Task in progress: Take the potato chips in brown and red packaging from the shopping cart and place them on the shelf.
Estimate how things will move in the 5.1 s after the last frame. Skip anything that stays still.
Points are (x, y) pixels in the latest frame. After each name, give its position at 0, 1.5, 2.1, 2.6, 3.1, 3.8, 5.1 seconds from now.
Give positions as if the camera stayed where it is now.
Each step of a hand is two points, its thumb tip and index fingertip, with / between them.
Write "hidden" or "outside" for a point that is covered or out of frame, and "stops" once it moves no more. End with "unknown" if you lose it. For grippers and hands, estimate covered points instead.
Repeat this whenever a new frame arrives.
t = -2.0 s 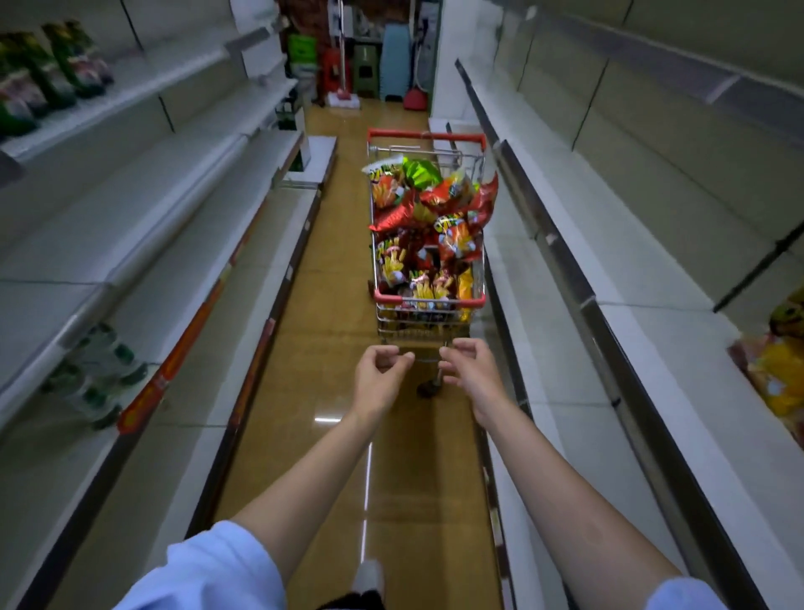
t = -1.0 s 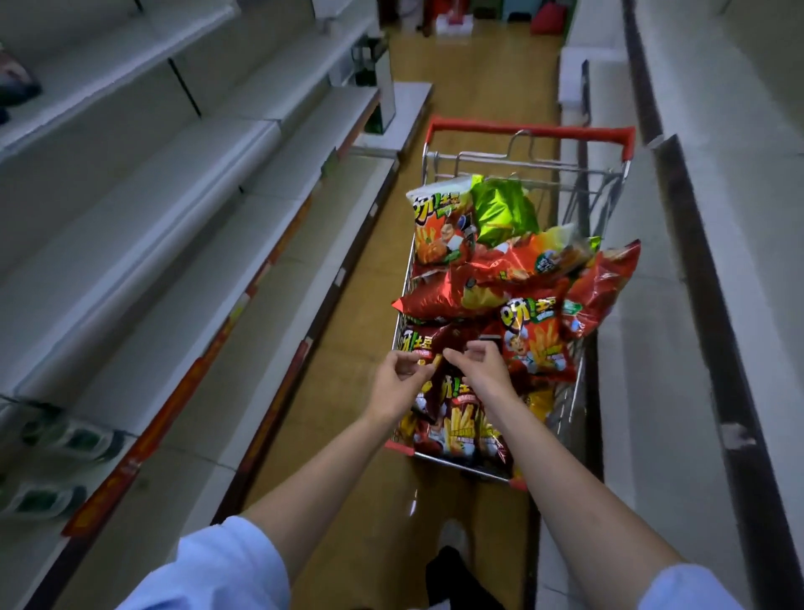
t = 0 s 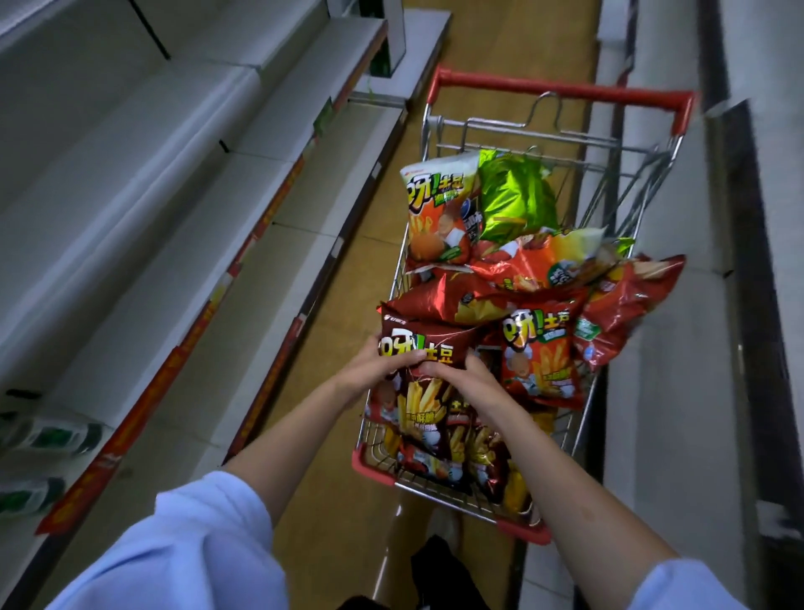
brown potato sticks bag: (423, 384) (441, 295) outside outside hidden hidden hidden
red tomato-flavor chips bag: (455, 299) (554, 425) outside outside hidden hidden hidden
left hand: (423, 358)/(405, 340) (434, 260)/(438, 287) outside unknown
right hand: (417, 363)/(432, 343) (551, 503)/(548, 482) outside outside unknown

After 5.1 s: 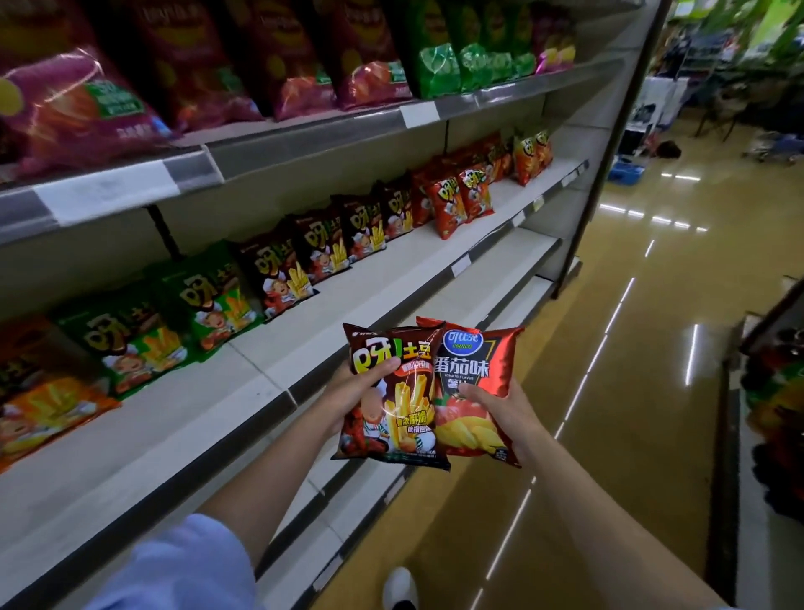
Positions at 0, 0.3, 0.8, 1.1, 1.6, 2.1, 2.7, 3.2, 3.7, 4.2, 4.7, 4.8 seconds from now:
brown potato sticks bag: (394, 396) (373, 320) (320, 288) (300, 286) (302, 292) (311, 289) stops
red tomato-flavor chips bag: (472, 391) (434, 309) (393, 277) (383, 269) (377, 258) (421, 223) (526, 191) (571, 184) (594, 151) (623, 146) (652, 96) (652, 87)
left hand: (401, 364)/(396, 362) (373, 286)/(369, 294) (321, 264)/(304, 266) (305, 266)/(265, 276) (308, 266)/(263, 300) (389, 216)/(384, 234) (532, 179)/(503, 186) (577, 170)/(556, 179) (600, 136)/(582, 145) (632, 130)/(615, 138) (660, 86)/(646, 87) (662, 75)/(644, 79)
right hand: (457, 388)/(478, 373) (419, 306)/(435, 300) (383, 276)/(396, 271) (380, 268)/(387, 261) (372, 257)/(379, 253) (419, 226)/(415, 219) (528, 190)/(520, 184) (577, 178)/(573, 174) (600, 142)/(598, 142) (628, 138)/(628, 140) (655, 94)/(651, 91) (653, 86)/(650, 82)

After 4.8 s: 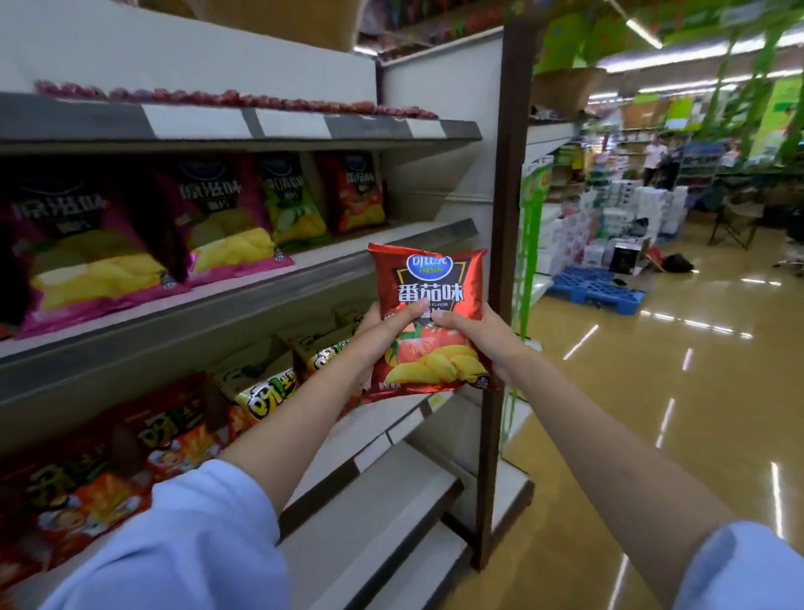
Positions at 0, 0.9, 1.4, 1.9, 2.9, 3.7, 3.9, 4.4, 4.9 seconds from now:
red tomato-flavor chips bag: (427, 321) (403, 200) (395, 194) (395, 192) (414, 185) hidden hidden hidden hidden
left hand: (433, 301)/(418, 295) (410, 193)/(398, 206) (389, 201)/(376, 209) (391, 198)/(360, 188) (331, 222)/(311, 210) unknown
right hand: (428, 319)/(433, 301) (400, 186)/(395, 202) (398, 173)/(386, 181) (395, 176)/(393, 174) (349, 200)/(331, 186) unknown

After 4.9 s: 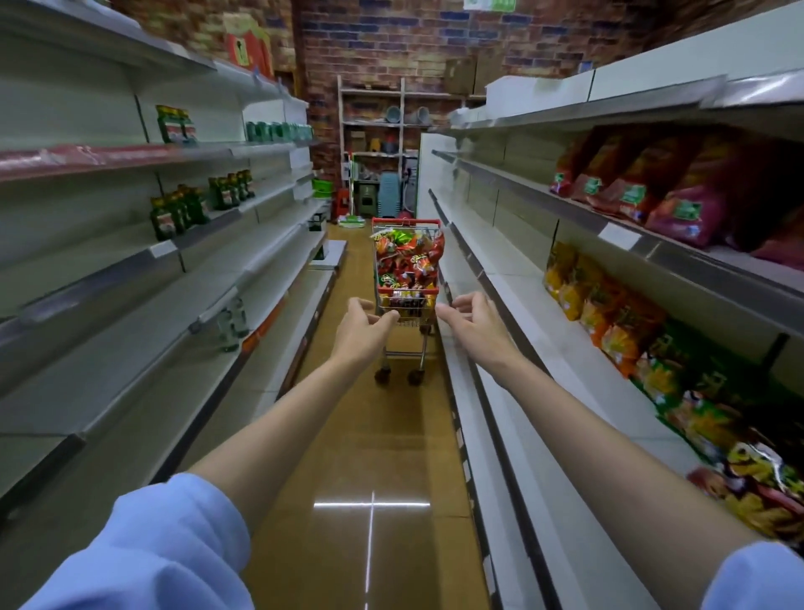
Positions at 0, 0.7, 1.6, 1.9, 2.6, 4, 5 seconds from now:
red Lay's chips bag: (435, 247) (435, 247) (435, 247) (435, 247) (435, 243) (423, 210) (425, 186)
green and red potato sticks bag: hidden (412, 244) (412, 244) (412, 244) (420, 239) (414, 211) (426, 187)
left hand: (395, 306)/(374, 301) (365, 250)/(359, 252) (370, 220)/(367, 220) (380, 219)/(379, 220) (420, 238)/(412, 237) (418, 207)/(418, 209) (417, 177)/(434, 193)
right hand: (434, 302)/(449, 300) (373, 244)/(382, 244) (373, 222)/(380, 225) (388, 222)/(396, 226) (428, 241)/(445, 245) (420, 204)/(427, 210) (413, 177)/(437, 192)

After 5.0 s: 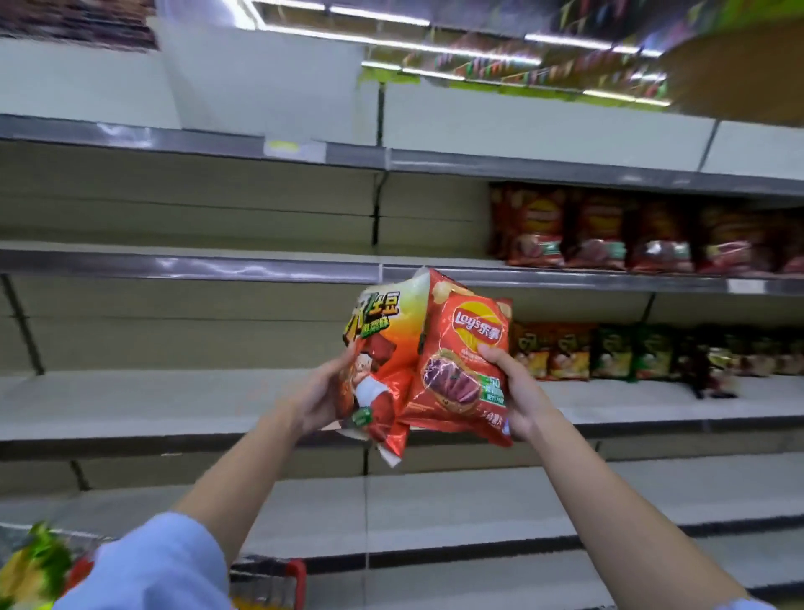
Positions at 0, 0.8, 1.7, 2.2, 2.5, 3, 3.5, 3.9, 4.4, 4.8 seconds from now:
red Lay's chips bag: (461, 361) (653, 335) (594, 269) (550, 231) (548, 233) (552, 232) (552, 232) (552, 232) (552, 232) hidden
green and red potato sticks bag: (381, 365) (531, 310) (505, 256) (474, 227) (482, 230) (535, 247) (661, 276) (734, 306) outside outside
left hand: (370, 356)/(391, 367) (545, 298)/(515, 308) (510, 237)/(490, 257) (477, 208)/(466, 226) (488, 211)/(471, 229) (552, 233)/(508, 248) (682, 266)/(619, 269) (767, 300)/(703, 297) outside/(789, 332) outside
right hand: (473, 360)/(455, 354) (663, 325)/(642, 316) (601, 255)/(588, 262) (552, 221)/(559, 221) (549, 234)/(549, 230) (601, 231)/(588, 231) (712, 271)/(654, 265) (756, 307)/(736, 300) outside outside

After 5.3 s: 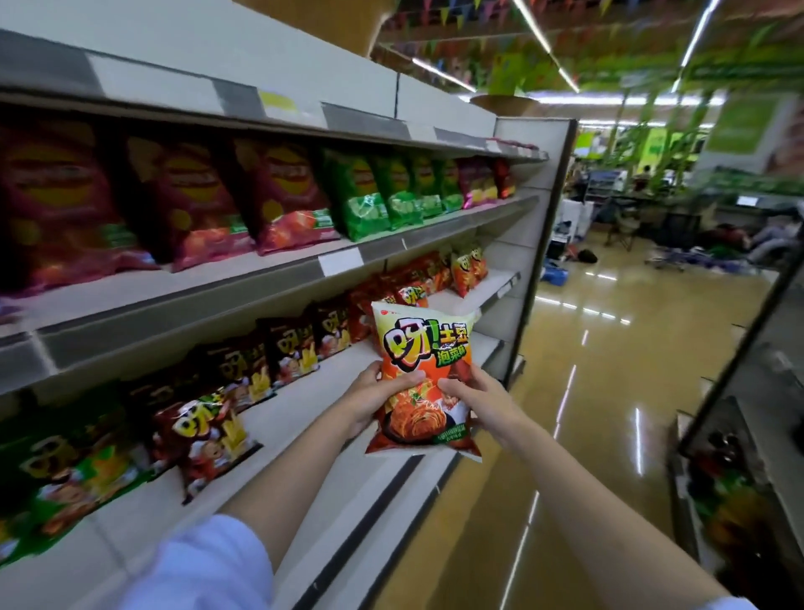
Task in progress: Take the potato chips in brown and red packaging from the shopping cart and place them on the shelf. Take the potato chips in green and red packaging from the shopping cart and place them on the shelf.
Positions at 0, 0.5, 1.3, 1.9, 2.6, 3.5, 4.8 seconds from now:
green and red potato sticks bag: (422, 380) (493, 334) (560, 282) (549, 265) (525, 255) (490, 254) hidden
left hand: (426, 374)/(408, 361) (505, 324)/(476, 320) (570, 275)/(549, 275) (553, 259)/(537, 262) (531, 246)/(508, 254) (495, 253)/(482, 256) (554, 310)/(554, 305)
right hand: (436, 380)/(440, 366) (504, 333)/(502, 327) (565, 280)/(565, 278) (554, 262)/(552, 261) (532, 250)/(528, 252) (492, 255)/(488, 255) (545, 299)/(539, 302)

